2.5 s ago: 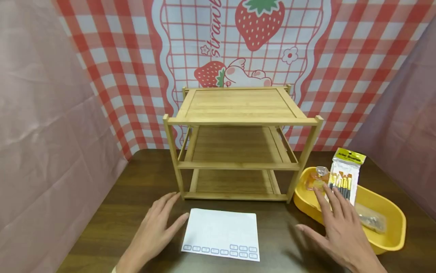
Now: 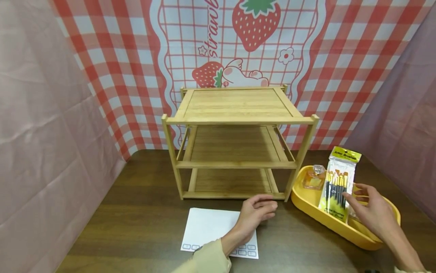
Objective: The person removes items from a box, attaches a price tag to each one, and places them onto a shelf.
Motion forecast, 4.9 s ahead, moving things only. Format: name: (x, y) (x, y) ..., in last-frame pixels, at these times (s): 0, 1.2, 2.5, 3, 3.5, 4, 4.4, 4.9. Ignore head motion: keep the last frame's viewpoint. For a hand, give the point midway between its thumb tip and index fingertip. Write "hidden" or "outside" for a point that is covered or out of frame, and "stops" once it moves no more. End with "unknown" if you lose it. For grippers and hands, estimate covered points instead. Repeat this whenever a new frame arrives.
left hand: (278, 200) (292, 199) (298, 194) stops

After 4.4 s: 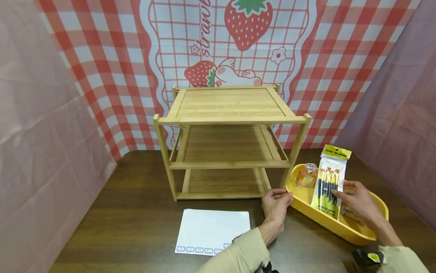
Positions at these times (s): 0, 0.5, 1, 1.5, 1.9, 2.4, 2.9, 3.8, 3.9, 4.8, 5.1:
pack of artist paintbrushes: (330, 182) (330, 182) (331, 182) (332, 181) (334, 179) (338, 177) (344, 171) (338, 175) (336, 177) (318, 195) (312, 201)
left hand: (293, 191) (293, 191) (293, 191) (293, 191) (293, 191) (293, 191) (292, 191) (286, 189) (283, 188) (263, 191) (255, 191)
right hand: (341, 185) (341, 186) (342, 185) (343, 183) (344, 182) (349, 178) (351, 173) (349, 179) (346, 181) (328, 198) (322, 204)

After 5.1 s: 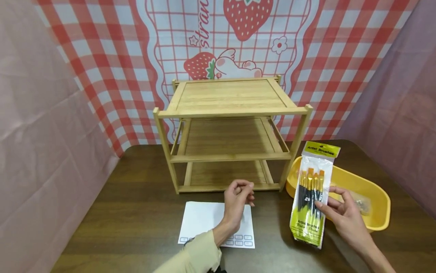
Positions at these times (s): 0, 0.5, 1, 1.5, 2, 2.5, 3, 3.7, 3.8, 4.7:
pack of artist paintbrushes: (313, 193) (303, 202) (292, 209) (282, 214) (276, 217) (274, 220) (274, 222) stops
left hand: (256, 184) (243, 184) (232, 186) (225, 187) (221, 187) (221, 187) (218, 188) (215, 188) (214, 188) (197, 190)
right hand: (323, 196) (313, 204) (302, 209) (293, 211) (286, 213) (284, 214) (283, 219) (285, 220) (285, 220) (270, 207)

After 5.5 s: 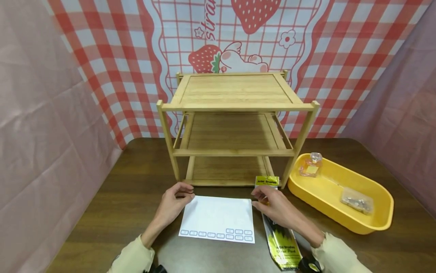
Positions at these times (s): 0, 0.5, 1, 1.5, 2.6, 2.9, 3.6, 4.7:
white sheet of price labels: (218, 218) (218, 218) (218, 219) (219, 218) (219, 217) (219, 216) (218, 212) (221, 209)

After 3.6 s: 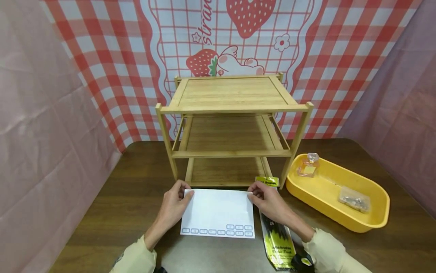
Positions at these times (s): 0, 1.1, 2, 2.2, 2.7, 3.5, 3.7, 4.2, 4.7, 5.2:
white sheet of price labels: (217, 212) (219, 209) (223, 204) (224, 203) (227, 207) (223, 208) (224, 208) (222, 205) (220, 202) (219, 201)
small blue-bordered price sticker: (230, 227) (232, 223) (233, 218) (233, 218) (237, 222) (232, 221) (232, 221) (231, 219) (233, 214) (234, 212)
left hand: (196, 190) (196, 188) (200, 179) (206, 183) (220, 187) (225, 200) (225, 200) (224, 199) (224, 196) (223, 195)
right hand: (252, 194) (254, 191) (259, 183) (258, 182) (256, 181) (254, 183) (255, 183) (253, 191) (238, 207) (237, 209)

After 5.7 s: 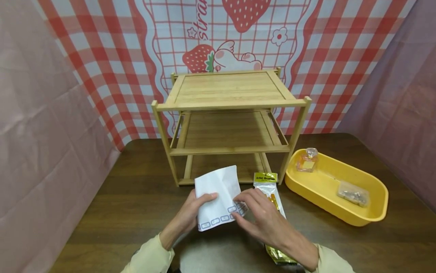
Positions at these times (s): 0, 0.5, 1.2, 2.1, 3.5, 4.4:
small blue-bordered price sticker: (232, 209) (233, 209) (233, 211) (234, 210) (241, 199) (245, 199)
left hand: (222, 192) (222, 193) (224, 193) (225, 193) (225, 195) (214, 185)
right hand: (236, 206) (238, 207) (241, 206) (240, 207) (249, 196) (251, 195)

